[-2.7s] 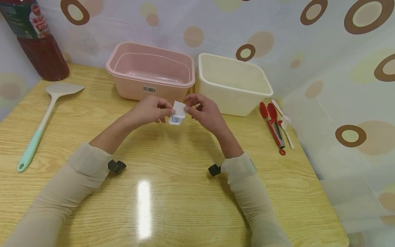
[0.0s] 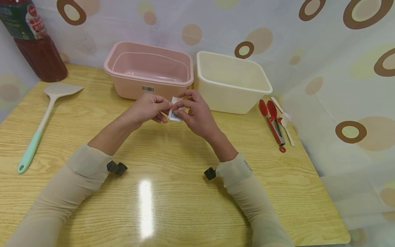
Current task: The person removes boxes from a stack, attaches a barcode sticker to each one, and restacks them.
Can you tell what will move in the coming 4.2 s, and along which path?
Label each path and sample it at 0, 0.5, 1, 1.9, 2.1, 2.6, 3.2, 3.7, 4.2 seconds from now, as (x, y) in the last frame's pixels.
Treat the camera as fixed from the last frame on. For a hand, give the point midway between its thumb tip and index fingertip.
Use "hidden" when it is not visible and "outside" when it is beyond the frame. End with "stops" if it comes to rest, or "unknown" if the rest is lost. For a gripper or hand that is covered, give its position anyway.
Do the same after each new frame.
barcode sticker: (175, 116) (175, 115) (175, 113) (196, 99) (201, 101) (217, 109) (225, 111) (232, 105) (230, 103)
white sticker backing paper: (175, 106) (173, 107) (173, 106) (173, 122) (173, 130) (181, 136) stops
left hand: (178, 108) (176, 109) (175, 111) (173, 120) (173, 129) (207, 110) (227, 109) (232, 104) (230, 103)
right hand: (180, 112) (182, 112) (184, 111) (205, 97) (211, 99) (225, 107) (230, 107) (239, 104) (238, 106)

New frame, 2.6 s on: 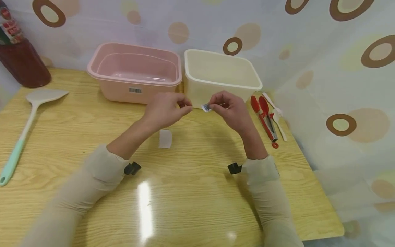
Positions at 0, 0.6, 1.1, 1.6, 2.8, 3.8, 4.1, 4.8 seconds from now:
barcode sticker: (206, 108) (215, 109) (222, 103) (221, 101) (220, 94) stops
left hand: (196, 110) (216, 108) (221, 103) (219, 101) (219, 95) stops
right hand: (214, 105) (219, 105) (229, 102) (228, 104) (228, 97) stops

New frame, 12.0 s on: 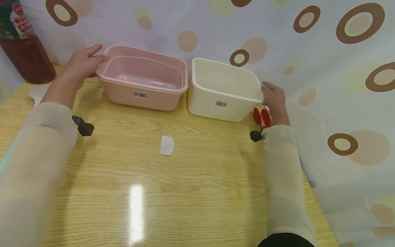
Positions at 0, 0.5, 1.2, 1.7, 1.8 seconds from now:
barcode sticker: (221, 104) (221, 104) (226, 100) (234, 82) (234, 75)
cream plastic box: (224, 89) (224, 89) (230, 86) (237, 69) (238, 63)
right hand: (265, 83) (262, 85) (270, 80) (283, 68) (284, 62)

